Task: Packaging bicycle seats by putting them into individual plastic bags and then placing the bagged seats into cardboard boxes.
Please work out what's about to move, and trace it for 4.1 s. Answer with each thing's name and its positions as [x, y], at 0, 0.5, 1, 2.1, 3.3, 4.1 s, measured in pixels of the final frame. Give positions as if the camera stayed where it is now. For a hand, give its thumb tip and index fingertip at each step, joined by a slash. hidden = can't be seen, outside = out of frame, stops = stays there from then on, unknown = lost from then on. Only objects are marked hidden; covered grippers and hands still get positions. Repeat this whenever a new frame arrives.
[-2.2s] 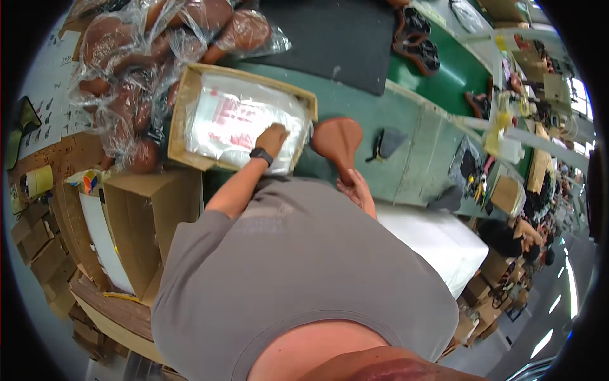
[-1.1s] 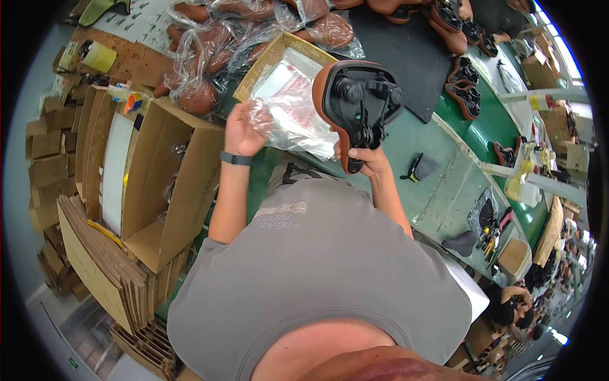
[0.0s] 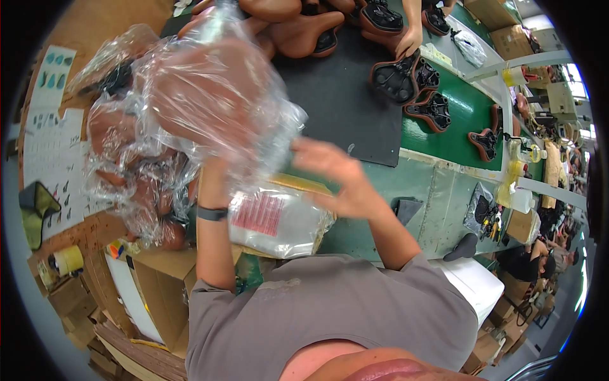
brown bicycle seat: [209, 100] [168, 98] stops
brown bicycle seat: [393, 80] [373, 95] [361, 191] [368, 312] [281, 295] [254, 107]
clear plastic bag: [221, 105] [168, 98] stops
clear plastic bag: [276, 219] [276, 219] [271, 223] [271, 247] [262, 311] [243, 110]
left hand: [223, 149]/[229, 131] [191, 139]/[177, 131] [313, 223]/[307, 218] [272, 238]/[273, 236] [270, 307]/[271, 304] [232, 186]/[233, 173]
right hand: [316, 175]/[317, 132] [378, 85]/[399, 89] [360, 221]/[389, 204] [360, 299]/[354, 278] [308, 271]/[315, 233] [266, 186]/[265, 143]

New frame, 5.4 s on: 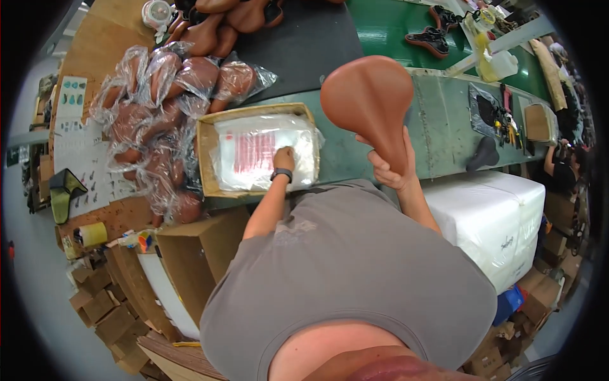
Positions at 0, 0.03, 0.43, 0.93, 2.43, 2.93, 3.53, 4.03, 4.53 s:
brown bicycle seat: [369, 103] [396, 112] [352, 141] [300, 165] [153, 137] [117, 103] [106, 110] stops
brown bicycle seat: hidden hidden hidden hidden hidden outside outside outside [368, 65]
clear plastic bag: [264, 152] [273, 139] [263, 161] [240, 232] [151, 145] [116, 104] [106, 110] stops
left hand: [295, 145]/[295, 146] [293, 144]/[294, 146] [268, 170]/[270, 169] [224, 231]/[232, 227] [183, 161]/[179, 141] [134, 111]/[128, 114] [250, 82]/[242, 81] [253, 80]/[254, 80] [250, 84]/[251, 86]
right hand: [403, 128]/[359, 133] [408, 137]/[362, 141] [355, 181]/[353, 163] [315, 193]/[309, 181] [222, 197]/[209, 166] [299, 177]/[297, 151] [326, 21]/[341, 26] outside [361, 95]/[380, 87]

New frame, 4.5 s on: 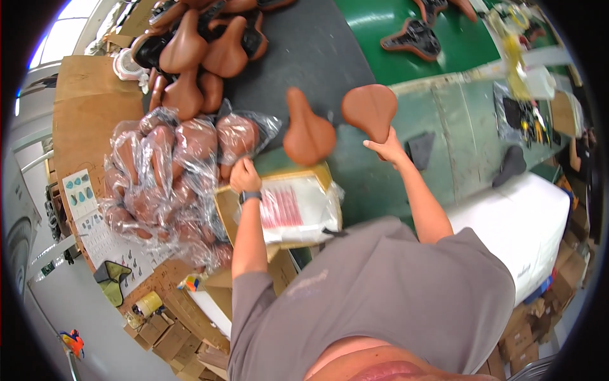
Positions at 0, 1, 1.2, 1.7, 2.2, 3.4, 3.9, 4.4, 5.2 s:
brown bicycle seat: [370, 110] [362, 232] [354, 240] [274, 241] [266, 243] [230, 164] stops
brown bicycle seat: [307, 133] [307, 133] [307, 133] [307, 133] [307, 133] [337, 145] [389, 196] [311, 209] [342, 219]
clear plastic bag: [290, 207] [289, 198] [289, 198] [265, 227] [254, 233] [229, 166] stops
clear plastic bag: hidden hidden hidden hidden hidden [279, 207] [283, 202] [264, 236] [286, 254]
left hand: [248, 156]/[249, 155] [324, 200]/[320, 199] [321, 200]/[319, 198] [289, 246]/[293, 242] [225, 256]/[230, 252] [315, 201]/[312, 199] [308, 196]/[314, 197] [293, 239]/[288, 231] [258, 248]/[262, 246]
right hand: [369, 141]/[388, 119] [375, 234]/[377, 231] [368, 239]/[372, 230] [298, 259]/[292, 242] [297, 270]/[287, 248] [334, 160]/[344, 141] [380, 217]/[385, 216] [308, 256]/[306, 238] [329, 282]/[323, 257]

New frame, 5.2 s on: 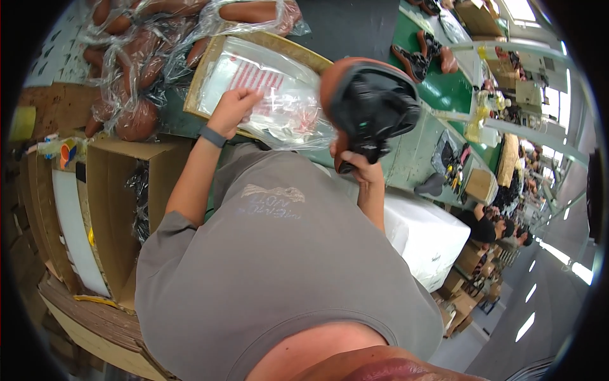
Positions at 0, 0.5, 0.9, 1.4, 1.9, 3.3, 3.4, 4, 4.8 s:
brown bicycle seat: [369, 107] [355, 55] outside [217, 10] outside hidden hidden hidden hidden
brown bicycle seat: hidden hidden outside outside [360, 76] [371, 138] [365, 135] [309, 99] [313, 114]
clear plastic bag: [285, 112] [358, 44] outside outside outside hidden hidden hidden hidden
clear plastic bag: hidden [259, 86] [259, 86] [259, 86] [259, 86] [269, 95] [271, 93] [254, 106] [295, 156]
left hand: [256, 88]/[258, 92] [335, 80]/[319, 50] outside [210, 8]/[206, 19] [222, 5]/[206, 4] [270, 107]/[269, 105] [270, 108]/[269, 106] [235, 122]/[241, 126] [286, 144]/[291, 145]
right hand: [343, 155]/[342, 127] [333, 90]/[338, 70] [342, 12]/[345, 7] outside [342, 94]/[354, 85] [355, 171]/[347, 141] [349, 165]/[343, 139] [317, 136]/[311, 122] [329, 147]/[322, 132]

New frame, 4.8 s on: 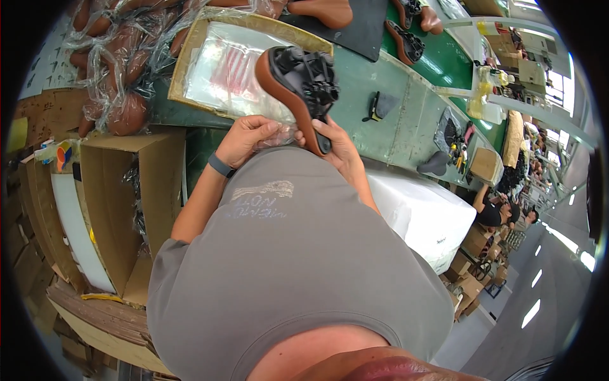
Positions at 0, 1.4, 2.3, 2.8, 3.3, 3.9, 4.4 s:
brown bicycle seat: [299, 90] outside stops
brown bicycle seat: [325, 10] [333, 4] [354, 118] [394, 124] [365, 115] [321, 104] [377, 113]
clear plastic bag: [279, 135] outside stops
clear plastic bag: [233, 74] [233, 74] [249, 75] [252, 73] [196, 102] [196, 102] [243, 77]
left hand: [269, 123]/[276, 124] [179, 34]/[160, 29] [295, 96]/[291, 95] [280, 92]/[275, 90] [281, 90]/[262, 57] [307, 74]/[291, 52] [281, 72]/[275, 71]
right hand: [316, 125]/[310, 110] [304, 20]/[299, 8] [373, 140]/[338, 133] [408, 169]/[358, 136] unknown

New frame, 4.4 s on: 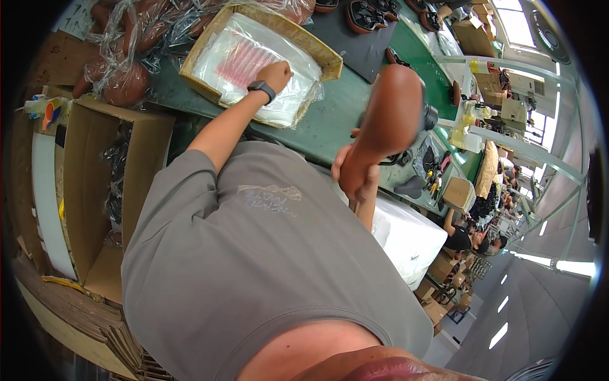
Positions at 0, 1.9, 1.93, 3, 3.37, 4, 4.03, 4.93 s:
brown bicycle seat: [388, 119] outside outside hidden hidden hidden hidden hidden
brown bicycle seat: [364, 15] [364, 15] [364, 15] [332, 127] [350, 119] [352, 83] [347, 81] outside
clear plastic bag: [255, 69] outside outside hidden hidden hidden hidden hidden
clear plastic bag: hidden [290, 46] [290, 46] [259, 70] [266, 67] [274, 66] [281, 69] outside
left hand: [291, 72]/[284, 71] outside outside [295, 89]/[290, 89] [280, 76]/[283, 82] [234, 63]/[242, 62] [243, 64]/[252, 64] outside
right hand: [384, 161]/[346, 131] [372, 30]/[375, 24] [381, 29]/[379, 26] [319, 146]/[348, 143] [350, 148]/[339, 133] [334, 125]/[322, 107] [332, 124]/[320, 107] [357, 15]/[363, 1]

